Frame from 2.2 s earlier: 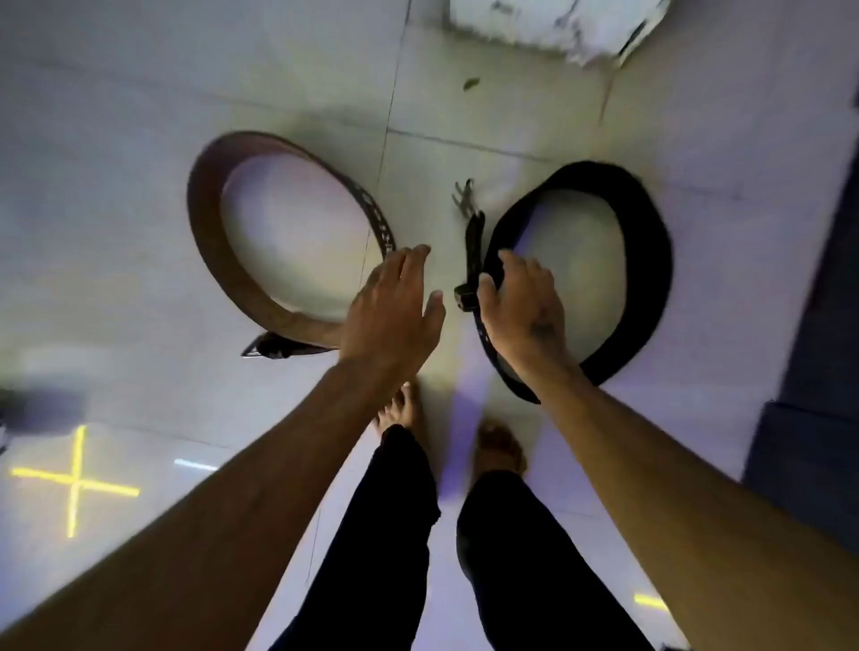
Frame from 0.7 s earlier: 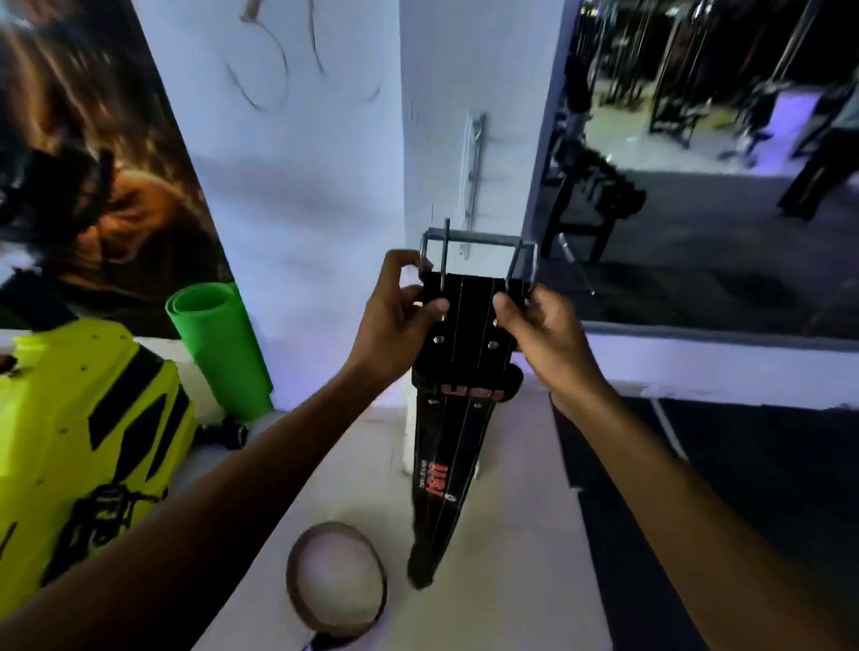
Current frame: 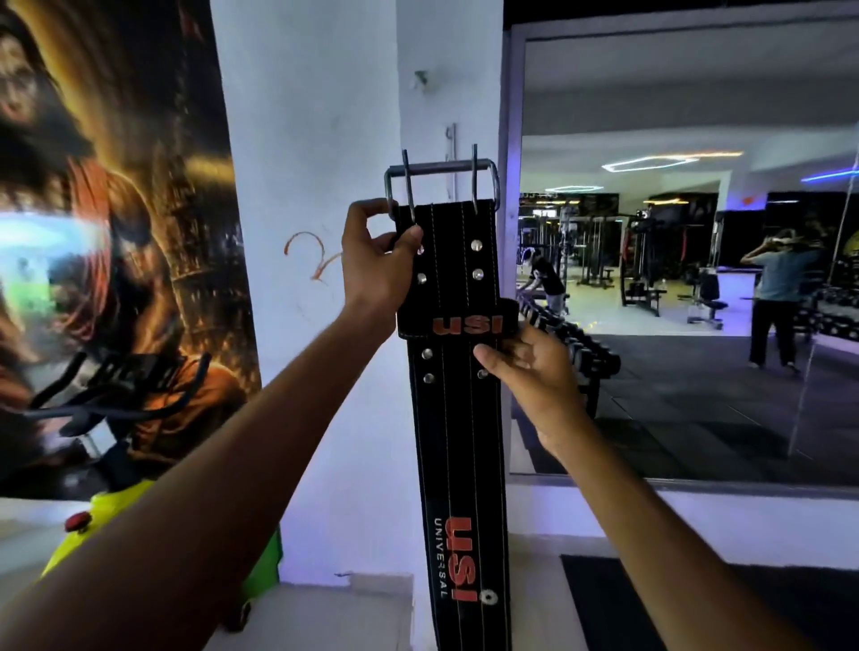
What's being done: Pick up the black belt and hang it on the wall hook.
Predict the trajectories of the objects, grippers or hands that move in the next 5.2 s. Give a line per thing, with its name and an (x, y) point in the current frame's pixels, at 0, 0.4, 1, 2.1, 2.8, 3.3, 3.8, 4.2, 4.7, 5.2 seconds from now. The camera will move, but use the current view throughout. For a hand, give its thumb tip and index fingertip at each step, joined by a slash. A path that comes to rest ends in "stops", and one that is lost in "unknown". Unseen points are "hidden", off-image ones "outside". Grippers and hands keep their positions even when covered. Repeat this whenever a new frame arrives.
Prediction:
black USI weightlifting belt: (459, 450) (471, 415) (459, 409) (468, 425) (485, 425) (480, 441) (478, 461) (480, 466) (480, 445) (465, 393)
left hand: (415, 231)/(397, 215) (436, 174)/(417, 153) (417, 166)/(398, 146) (438, 382)/(436, 346) (466, 475)/(471, 464) (373, 310)/(384, 305) (431, 277)/(433, 248) (453, 299)/(451, 281) (467, 290)/(460, 283) (432, 269)/(427, 265)
right hand: (478, 355)/(483, 335) (484, 508)/(500, 509) (470, 503)/(478, 493) (486, 190)/(498, 176) (503, 200)/(509, 182) (509, 233)/(533, 197) (496, 271)/(496, 234) (509, 285)/(514, 260) (514, 289)/(518, 280) (463, 260)/(465, 253)

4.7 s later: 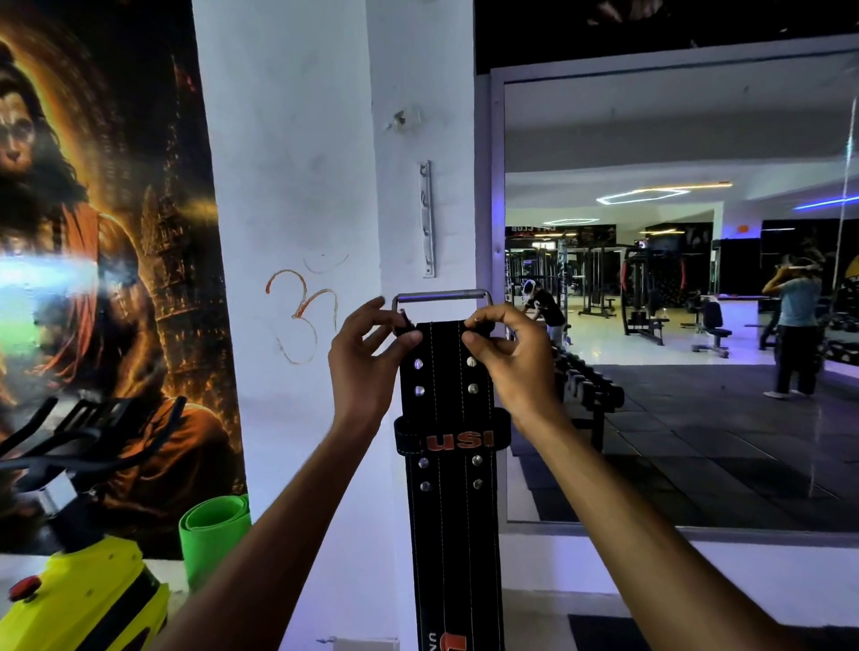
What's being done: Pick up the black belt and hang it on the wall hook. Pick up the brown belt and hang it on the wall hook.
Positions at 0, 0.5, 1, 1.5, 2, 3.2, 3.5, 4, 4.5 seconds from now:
black USI weightlifting belt: (454, 503) (444, 440) (434, 402) (441, 372) (440, 372) (443, 398) stops
left hand: (414, 338)/(405, 330) (395, 310)/(390, 306) (407, 292)/(403, 287) (414, 274)/(410, 269) (415, 276)/(410, 272) (397, 320)/(393, 310) (374, 429)/(370, 414) outside outside
right hand: (465, 336)/(468, 326) (427, 300)/(429, 293) (433, 285)/(435, 282) (435, 267)/(436, 266) (434, 272)/(436, 271) (449, 330)/(452, 318) (428, 435)/(429, 419) outside outside

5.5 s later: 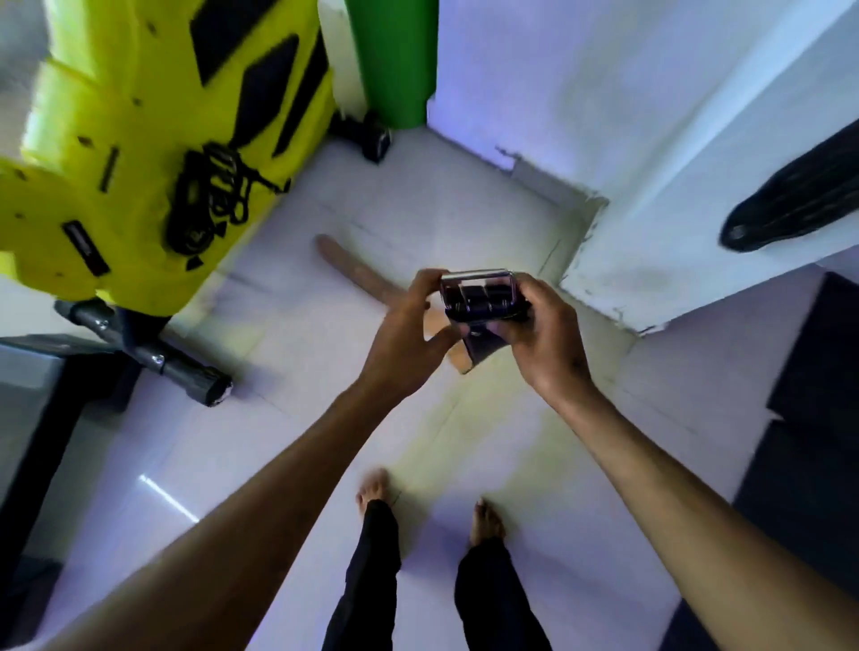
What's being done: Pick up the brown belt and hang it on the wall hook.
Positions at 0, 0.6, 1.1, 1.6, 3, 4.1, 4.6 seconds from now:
brown and black Rishi Fitness belt: (456, 346) (688, 364) hidden hidden hidden hidden hidden

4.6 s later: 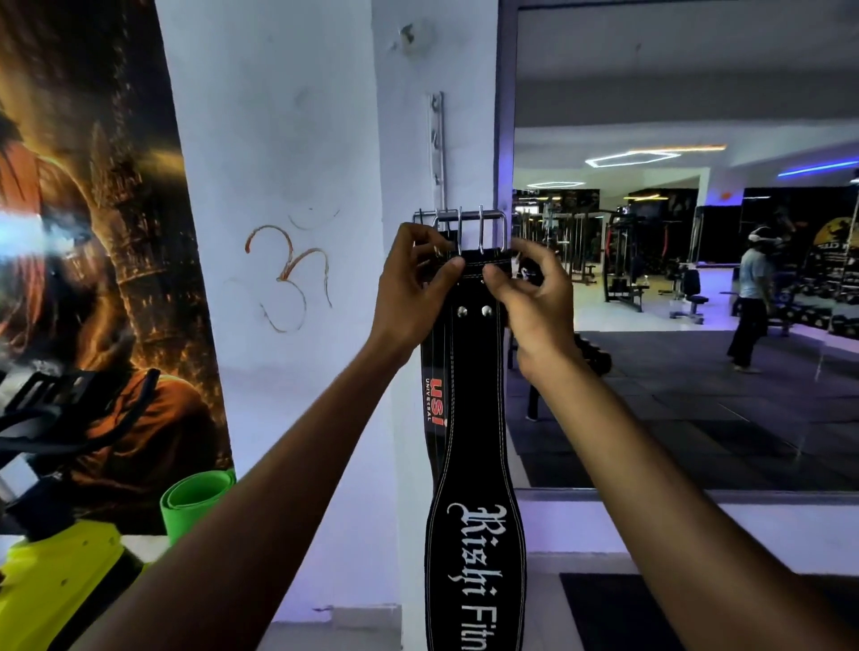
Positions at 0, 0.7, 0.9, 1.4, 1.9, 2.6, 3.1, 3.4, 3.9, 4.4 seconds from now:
brown and black Rishi Fitness belt: (476, 490) (497, 461) (508, 447) (470, 394) (438, 333) (443, 277) stops
left hand: (458, 262)/(442, 250) (485, 280)/(493, 267) (495, 279)/(497, 266) (455, 261)/(457, 245) (438, 217)/(426, 194) (436, 159)/(423, 140) (430, 154)/(417, 143) (428, 159)/(417, 148) (432, 149)/(422, 161) (429, 189)/(423, 184)
right hand: (483, 271)/(507, 243) (509, 287)/(510, 263) (522, 267)/(521, 257) (473, 248)/(474, 246) (452, 207)/(456, 207) (448, 150)/(452, 150) (437, 144)/(442, 148) (438, 151)/(442, 153) (441, 153)/(452, 148) (445, 188)/(450, 171)

